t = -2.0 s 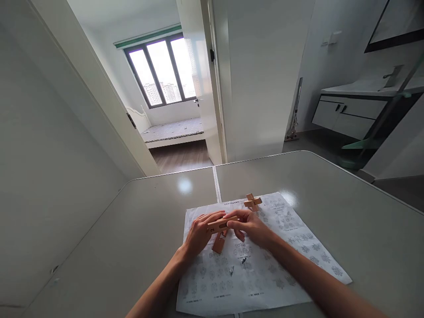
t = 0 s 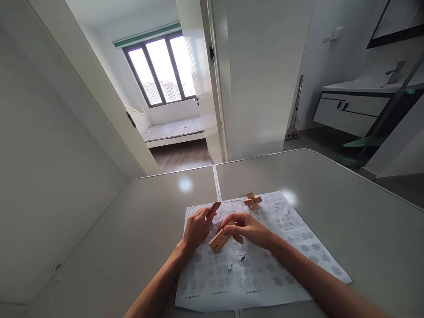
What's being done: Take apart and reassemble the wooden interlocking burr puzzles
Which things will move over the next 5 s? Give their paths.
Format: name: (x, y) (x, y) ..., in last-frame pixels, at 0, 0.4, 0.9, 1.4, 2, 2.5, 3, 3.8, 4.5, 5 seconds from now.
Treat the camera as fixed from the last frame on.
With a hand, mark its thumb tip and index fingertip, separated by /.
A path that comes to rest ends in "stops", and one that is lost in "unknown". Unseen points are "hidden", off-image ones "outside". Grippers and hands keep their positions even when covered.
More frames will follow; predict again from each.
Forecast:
reddish notched wooden slat: (213, 209) (214, 208) (214, 208) (214, 210) (218, 216) stops
reddish notched wooden slat: (221, 237) (221, 237) hidden hidden hidden (222, 226) (224, 220) (223, 221) (221, 226) (221, 226)
reddish slotted wooden slat: (223, 237) (220, 257) (220, 238) (222, 231) (225, 232) (225, 233) (227, 228) (228, 229) (227, 232) (227, 233)
left hand: (213, 213)/(216, 214) (213, 213)/(214, 218) (213, 214)/(214, 219) (213, 213)/(211, 223) (216, 216)/(212, 228) (218, 217)/(211, 229) (215, 214)/(211, 222) (214, 214)/(210, 220) (215, 216)/(213, 219) (217, 217)/(214, 217)
right hand: (224, 230)/(221, 231) (221, 249)/(217, 248) (219, 233)/(218, 232) (222, 221)/(221, 222) (226, 219)/(225, 222) (226, 221)/(225, 225) (231, 216)/(228, 215) (231, 216)/(230, 214) (229, 218)/(228, 219) (230, 219)/(228, 218)

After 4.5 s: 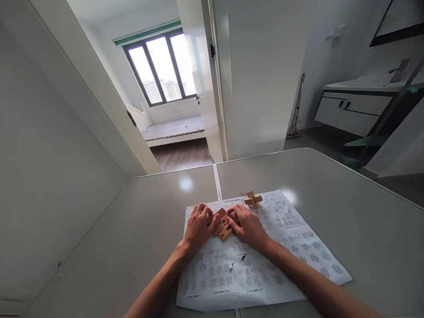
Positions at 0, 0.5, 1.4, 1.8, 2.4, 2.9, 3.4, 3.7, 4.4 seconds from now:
reddish notched wooden slat: (219, 215) (219, 215) hidden hidden hidden hidden (193, 212) (195, 211) (196, 211)
reddish notched wooden slat: (221, 224) (221, 225) (218, 226) hidden hidden hidden hidden hidden (203, 209)
reddish slotted wooden slat: (227, 231) (227, 232) (222, 229) (212, 211) (212, 210) (211, 212) (211, 211) (211, 209) (211, 206)
light wooden cross burr puzzle: (253, 201) (253, 201) (253, 201) (253, 201) (253, 199) (254, 198) (254, 198) (253, 198) (240, 199)
left hand: (215, 215)/(213, 218) (217, 216)/(214, 216) (225, 231)/(231, 212) (213, 216)/(210, 202) (213, 216)/(214, 206) (213, 216)/(214, 207) (214, 217)/(217, 207) (216, 220)/(223, 210) (217, 220)/(224, 212)
right hand: (229, 217)/(228, 218) (229, 218)/(228, 217) (229, 217)/(223, 212) (229, 216)/(226, 212) (233, 208)/(237, 198) (234, 205)/(242, 197) (235, 205)/(244, 197) (235, 206)/(244, 197) (230, 211)/(233, 209)

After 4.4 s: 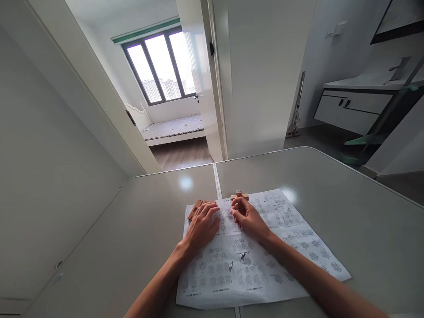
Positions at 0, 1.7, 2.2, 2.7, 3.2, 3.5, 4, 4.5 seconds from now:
light wooden cross burr puzzle: (239, 198) (221, 218) (217, 218) (218, 221) (221, 224) (221, 223) (219, 220) (220, 225)
left hand: (216, 219)/(223, 211) (227, 229)/(224, 210) (228, 231)/(219, 209) (227, 239)/(221, 213) (230, 245)/(223, 216) (229, 240)/(225, 216) (223, 231)/(227, 211) (229, 236)/(228, 214)
right hand: (230, 210)/(233, 208) (227, 223)/(232, 229) (225, 213)/(225, 216) (223, 228)/(221, 235) (223, 232)/(223, 239) (224, 231)/(226, 242) (220, 230)/(224, 239) (221, 232)/(221, 237)

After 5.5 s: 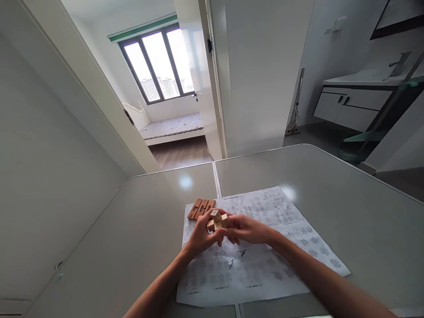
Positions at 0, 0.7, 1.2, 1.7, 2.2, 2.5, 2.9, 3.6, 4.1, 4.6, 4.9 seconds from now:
light wooden cross burr puzzle: (217, 221) (218, 221) (218, 219) (218, 215) (218, 214) (218, 213) (219, 215) (224, 217) (233, 203) (231, 205) (230, 206)
left hand: (228, 229)/(227, 216) (228, 230)/(220, 212) (227, 228)/(223, 210) (226, 223)/(223, 210) (224, 221)/(222, 209) (223, 218)/(223, 207) (221, 220)/(222, 221) (221, 226)/(224, 210) (226, 221)/(219, 205) (219, 221)/(218, 208) (216, 218)/(216, 201)
right hand: (223, 232)/(224, 241) (221, 223)/(222, 227) (221, 223)/(221, 228) (221, 220)/(220, 219) (220, 222)/(223, 226) (220, 220)/(222, 221) (218, 226)/(231, 228) (219, 229)/(221, 209) (224, 211)/(231, 196) (223, 214)/(229, 199) (221, 217)/(227, 200)

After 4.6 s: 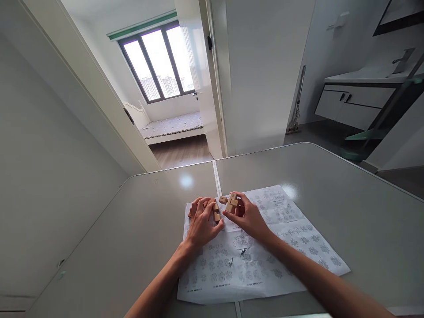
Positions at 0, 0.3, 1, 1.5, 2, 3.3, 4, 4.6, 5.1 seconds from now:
light wooden cross burr puzzle: (231, 203) (230, 205) (225, 216) (225, 215) (226, 213) (227, 208) (234, 197) (229, 207) (229, 212)
light notched wooden block: (216, 212) (214, 214) hidden hidden hidden (211, 224) (211, 210) (213, 210) (212, 216)
light notched wooden block: hidden hidden hidden hidden hidden (222, 217) (230, 223) (223, 217) (217, 217)
left hand: (219, 219)/(218, 206) (216, 217)/(216, 200) (215, 221)/(225, 208) (223, 222)/(227, 214) (227, 221)/(228, 225) (223, 219)/(222, 221) (229, 222)/(232, 219) (218, 219)/(215, 222) (212, 221)/(211, 215)
right hand: (223, 212)/(229, 197) (221, 215)/(227, 199) (219, 228)/(219, 206) (219, 229)/(218, 206) (221, 227)/(216, 206) (223, 213)/(219, 199) (239, 195)/(225, 189) (223, 212)/(227, 199) (224, 220)/(223, 203)

